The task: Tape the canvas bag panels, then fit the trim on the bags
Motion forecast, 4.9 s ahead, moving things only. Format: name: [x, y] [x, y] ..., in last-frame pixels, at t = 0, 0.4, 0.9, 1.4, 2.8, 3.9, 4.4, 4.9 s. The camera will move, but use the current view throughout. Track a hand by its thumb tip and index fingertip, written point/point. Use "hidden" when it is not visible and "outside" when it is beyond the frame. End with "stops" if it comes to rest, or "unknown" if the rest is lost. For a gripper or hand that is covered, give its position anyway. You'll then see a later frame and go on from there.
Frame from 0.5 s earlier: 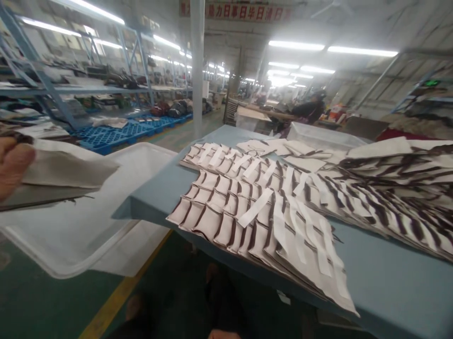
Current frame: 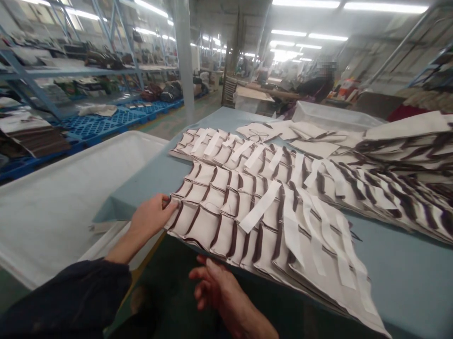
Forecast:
cream canvas bag panel with brown trim: [184, 192] [159, 184] outside outside hidden outside outside hidden
left hand: [179, 202]/[172, 206] [140, 179]/[139, 189] outside outside unknown
right hand: [211, 260]/[197, 264] [216, 241]/[201, 253] outside unknown

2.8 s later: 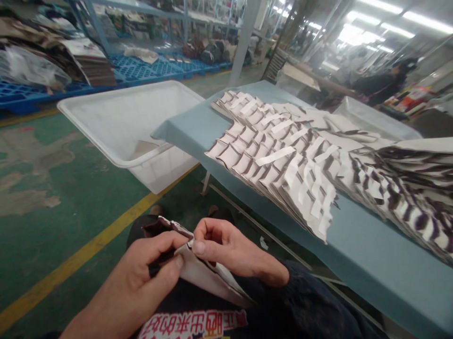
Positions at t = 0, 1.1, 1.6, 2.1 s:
cream canvas bag panel with brown trim: [197, 262] [184, 255] [181, 255] [193, 267]
left hand: [184, 255]/[192, 270] [187, 245]/[188, 264] [184, 247]/[181, 267] [185, 255]/[185, 276]
right hand: [183, 249]/[199, 248] [184, 260]/[194, 257] [179, 265]/[184, 249] [191, 255]/[187, 249]

